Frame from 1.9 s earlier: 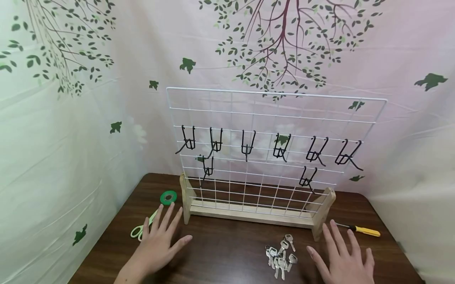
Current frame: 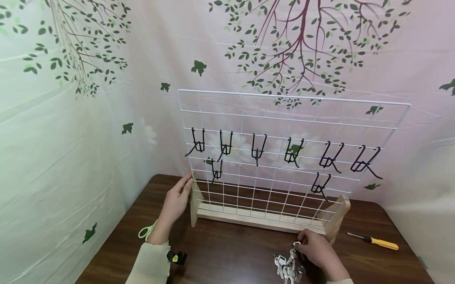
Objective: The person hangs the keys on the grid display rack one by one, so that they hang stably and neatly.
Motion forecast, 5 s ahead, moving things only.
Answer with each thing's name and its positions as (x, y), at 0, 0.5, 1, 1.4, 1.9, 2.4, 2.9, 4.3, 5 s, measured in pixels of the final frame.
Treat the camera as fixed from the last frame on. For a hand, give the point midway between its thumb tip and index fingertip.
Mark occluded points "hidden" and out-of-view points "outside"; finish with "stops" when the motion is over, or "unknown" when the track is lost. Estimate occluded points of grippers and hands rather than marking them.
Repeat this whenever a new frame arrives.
silver key on a ring: (297, 248) (298, 249) (297, 257) hidden hidden hidden hidden (190, 170) (194, 163)
left hand: (195, 178) (195, 178) (193, 179) (192, 180) (188, 187) (184, 190) (184, 190) (190, 186) (193, 184)
right hand: (302, 247) (302, 247) (300, 254) (294, 254) (269, 251) (223, 242) (188, 217) (191, 167) (238, 191)

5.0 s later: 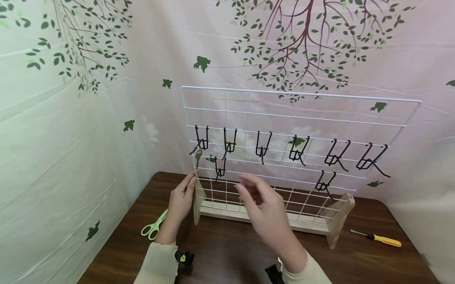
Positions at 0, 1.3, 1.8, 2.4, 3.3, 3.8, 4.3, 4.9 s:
silver key on a ring: hidden (296, 252) (295, 251) (294, 250) (291, 258) (283, 251) (262, 234) (234, 213)
right hand: (240, 184) (304, 254) (302, 256) (303, 255) (298, 262) (289, 252) (264, 232) (234, 210)

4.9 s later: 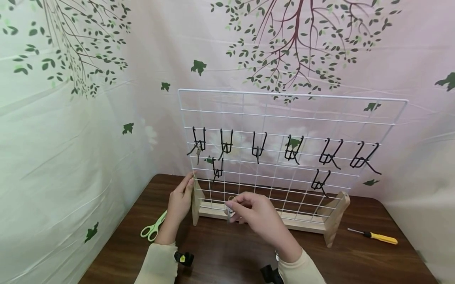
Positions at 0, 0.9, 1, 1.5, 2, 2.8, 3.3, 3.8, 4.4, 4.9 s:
silver key on a ring: (230, 212) (211, 200) (211, 199) (212, 196) (212, 192) (211, 187) stops
silver key on a ring: (274, 271) (274, 271) (274, 271) (274, 271) (274, 271) (274, 271) (274, 271) (274, 271) (273, 283) (270, 283)
right hand: (230, 209) (211, 196) (211, 196) (213, 192) (213, 191) (247, 199) (293, 226) (293, 255) (284, 280) (284, 281)

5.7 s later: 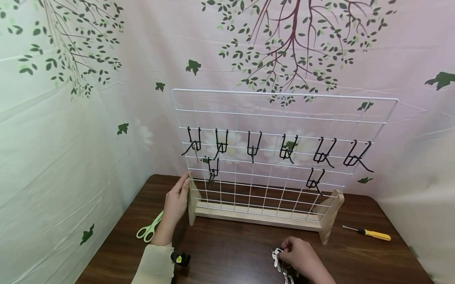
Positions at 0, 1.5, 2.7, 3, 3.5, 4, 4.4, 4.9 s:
silver key on a ring: (279, 255) (277, 254) (254, 228) (245, 225) (226, 208) (217, 180) (215, 174) (214, 164)
right hand: (286, 257) (282, 248) (261, 219) (251, 213) (228, 192) (219, 165) (218, 158) (221, 157)

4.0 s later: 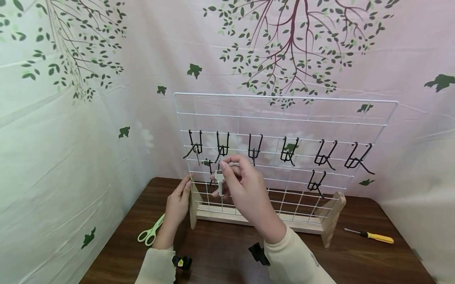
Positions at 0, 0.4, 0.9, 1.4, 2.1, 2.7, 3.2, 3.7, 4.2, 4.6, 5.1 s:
silver key on a ring: (220, 181) (217, 176) (216, 166) stops
silver key on a ring: (277, 267) (277, 267) (277, 267) (277, 267) (277, 267) (277, 267) (270, 278) (272, 275) (268, 260) (267, 261) (267, 264)
right hand: (222, 166) (221, 160) (223, 159) (226, 163) (260, 213) (282, 256) (279, 276) (278, 274) (274, 260) (275, 262) (276, 264)

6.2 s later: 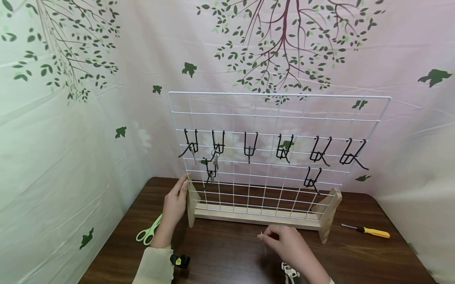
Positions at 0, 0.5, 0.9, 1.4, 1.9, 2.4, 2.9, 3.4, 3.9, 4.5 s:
silver key on a ring: (264, 244) (257, 230) (253, 212) (249, 188) (248, 178) (248, 174) (249, 167) (248, 163) stops
right hand: (265, 243) (255, 228) (253, 208) (252, 183) (250, 174) (250, 171) (251, 169) (263, 185) (293, 219) (301, 252)

